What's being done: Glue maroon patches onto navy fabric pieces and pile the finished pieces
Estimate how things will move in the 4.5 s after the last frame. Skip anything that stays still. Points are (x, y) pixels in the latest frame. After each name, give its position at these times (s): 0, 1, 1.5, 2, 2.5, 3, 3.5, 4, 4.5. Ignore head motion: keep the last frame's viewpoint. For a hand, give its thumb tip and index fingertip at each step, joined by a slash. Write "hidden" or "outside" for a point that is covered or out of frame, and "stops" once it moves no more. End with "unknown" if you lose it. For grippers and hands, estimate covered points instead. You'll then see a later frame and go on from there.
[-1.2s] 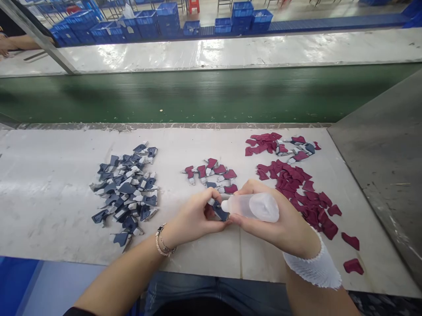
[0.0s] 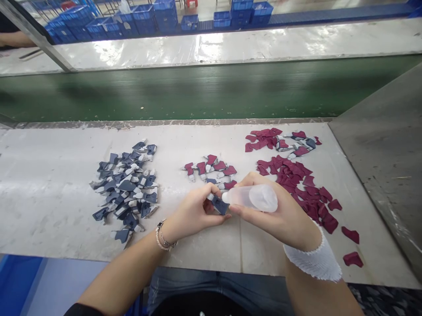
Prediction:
translucent glue bottle: (252, 197) (254, 204) (253, 204) (261, 196) (259, 197) (269, 194) (261, 170) (253, 194) (250, 198)
left hand: (228, 216)/(219, 201) (228, 217)/(220, 203) (227, 219)/(222, 206) (225, 216)/(220, 202) (225, 214)/(218, 199) (228, 214)/(217, 198) (223, 209)/(214, 197) (222, 206)/(213, 196) (224, 203)/(217, 194)
right hand: (228, 205)/(241, 201) (232, 215)/(248, 211) (231, 214)/(247, 211) (239, 204)/(261, 204) (238, 207)/(252, 204) (245, 203)/(253, 194) (254, 182)/(254, 162) (244, 201)/(245, 188) (284, 193)/(287, 188)

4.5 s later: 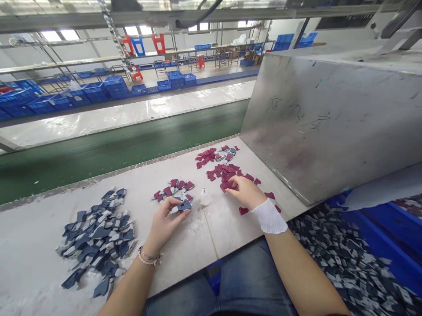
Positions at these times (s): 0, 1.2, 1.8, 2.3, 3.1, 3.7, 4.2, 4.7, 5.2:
translucent glue bottle: (204, 197) (204, 197) (204, 197) (204, 197) (204, 197) (217, 196) (213, 203) (200, 218) (202, 219)
navy and grey piece: (184, 205) (201, 249) (198, 240) (191, 245) (185, 265) (179, 223) (187, 232) (189, 238) (190, 238)
maroon patch: (226, 185) (218, 247) (211, 206) stops
left hand: (187, 209)/(181, 205) (205, 254)/(197, 249) (207, 245)/(195, 240) (199, 250)/(187, 245) (195, 272)/(181, 263) (175, 224)/(177, 214) (198, 240)/(183, 213) (199, 248)/(187, 216) (202, 246)/(189, 219)
right hand: (227, 188)/(228, 184) (211, 247)/(219, 249) (214, 239)/(222, 238) (216, 299)/(211, 300) (213, 221)/(211, 200) (215, 202)/(215, 191) (206, 216)/(207, 203) (195, 236)/(196, 220) (198, 233)/(202, 221)

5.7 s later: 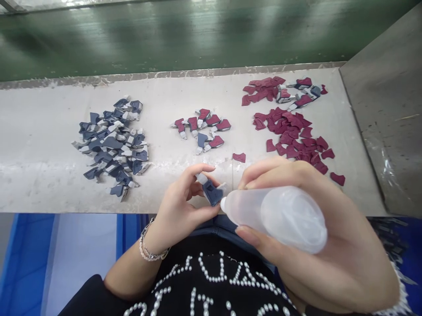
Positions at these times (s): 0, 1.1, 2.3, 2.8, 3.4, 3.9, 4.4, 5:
translucent glue bottle: (276, 213) (256, 143) (248, 139) stops
navy and grey piece: (211, 190) (200, 199) (209, 192) (219, 197) (222, 205) (222, 206) (223, 209) (219, 203)
maroon patch: (239, 157) (239, 157) (230, 213) (225, 205) (224, 212) (223, 211) (223, 220) (216, 210)
left hand: (224, 205)/(215, 170) (221, 226)/(195, 190) (216, 208)/(201, 192) (217, 215)/(214, 202) (222, 227)/(225, 223) (221, 226)/(222, 220) (223, 235)/(226, 233) (217, 225)/(215, 208)
right hand: (237, 221)/(252, 201) (244, 151)/(256, 136) (237, 222)/(231, 217) (232, 222)/(243, 220) (229, 225)/(224, 209) (234, 235)/(224, 201) (232, 229)/(226, 226) (225, 224)/(216, 221)

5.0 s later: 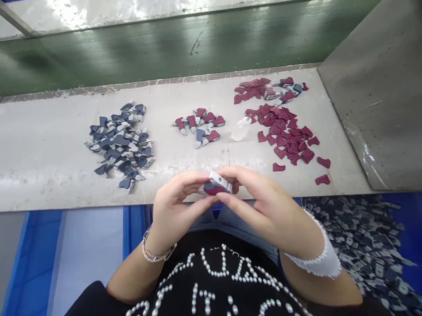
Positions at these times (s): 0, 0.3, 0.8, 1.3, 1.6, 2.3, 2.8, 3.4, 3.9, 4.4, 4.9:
translucent glue bottle: (241, 130) (241, 130) (241, 130) (241, 130) (241, 130) (241, 130) (241, 130) (241, 130) (242, 135) (255, 148) (245, 157)
navy and grey piece: (217, 184) (218, 194) (219, 198) (214, 177) (192, 136) (193, 111) stops
maroon patch: (215, 190) (214, 189) (214, 186) (213, 184) (194, 133) (193, 109) stops
navy and grey piece: hidden hidden hidden hidden hidden hidden hidden hidden (153, 147) (198, 159) (205, 169)
left hand: (215, 199)/(212, 180) (216, 203)/(217, 192) (221, 207)/(218, 201) (216, 191)/(213, 185) (195, 140)/(193, 134) unknown
right hand: (221, 191)/(214, 190) (227, 201)/(213, 196) (231, 203)/(214, 197) (226, 194)/(217, 172) (237, 198)/(239, 201) unknown

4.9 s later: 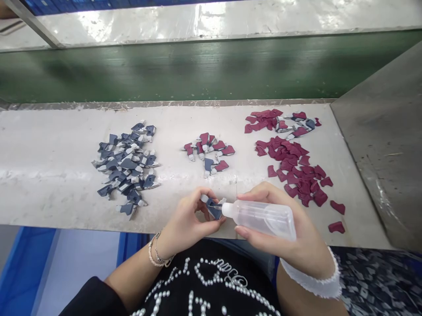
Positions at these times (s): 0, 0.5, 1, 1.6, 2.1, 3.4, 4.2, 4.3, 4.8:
translucent glue bottle: (261, 219) (261, 224) (262, 224) (261, 230) (264, 229) (266, 237) (266, 239) (266, 240) (268, 249)
navy and grey piece: (213, 208) (215, 210) (216, 210) (216, 212) (216, 213) (216, 212) (217, 215) (217, 215) (215, 211)
left hand: (224, 221)/(217, 203) (226, 224)/(218, 207) (223, 225)/(219, 207) (226, 229)/(219, 208) (226, 230)/(220, 209) (222, 231)/(220, 208) (221, 233)/(220, 212) (221, 233)/(219, 212) (215, 225)/(215, 206)
right hand: (237, 224)/(243, 206) (233, 224)/(244, 218) (234, 223)/(242, 215) (234, 232)/(242, 223) (234, 232)/(241, 222) (234, 245)/(241, 231) (233, 250)/(242, 234) (234, 253)/(242, 235) (234, 250)/(242, 240)

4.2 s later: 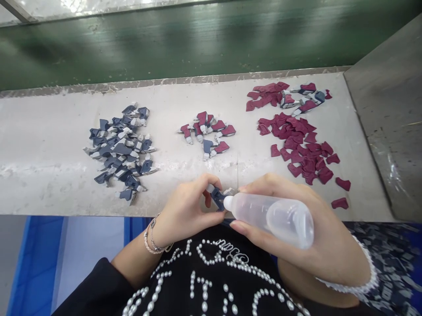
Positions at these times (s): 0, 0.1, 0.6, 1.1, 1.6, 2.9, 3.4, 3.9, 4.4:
translucent glue bottle: (270, 216) (271, 216) (273, 225) (278, 211) (275, 212) (256, 152) stops
navy and grey piece: (218, 197) (217, 196) (215, 193) (216, 192) (212, 190) (207, 185) (220, 183) (217, 182) (215, 179)
maroon patch: hidden hidden (292, 184) (292, 184) (292, 184) (292, 184) (292, 182) (284, 181) (258, 177)
left hand: (222, 213)/(220, 193) (222, 213)/(220, 193) (216, 206)/(215, 187) (217, 205)/(216, 186) (221, 201)/(214, 186) (217, 196)/(205, 181) (226, 190)/(219, 178) (224, 191)/(217, 178) (223, 187)/(213, 176)
right hand: (235, 229)/(244, 212) (235, 231)/(244, 212) (235, 228)/(244, 218) (239, 214)/(246, 205) (236, 218)/(244, 205) (286, 180)/(291, 174) (290, 186)/(292, 182) (279, 186)/(280, 189) (260, 187)/(254, 173)

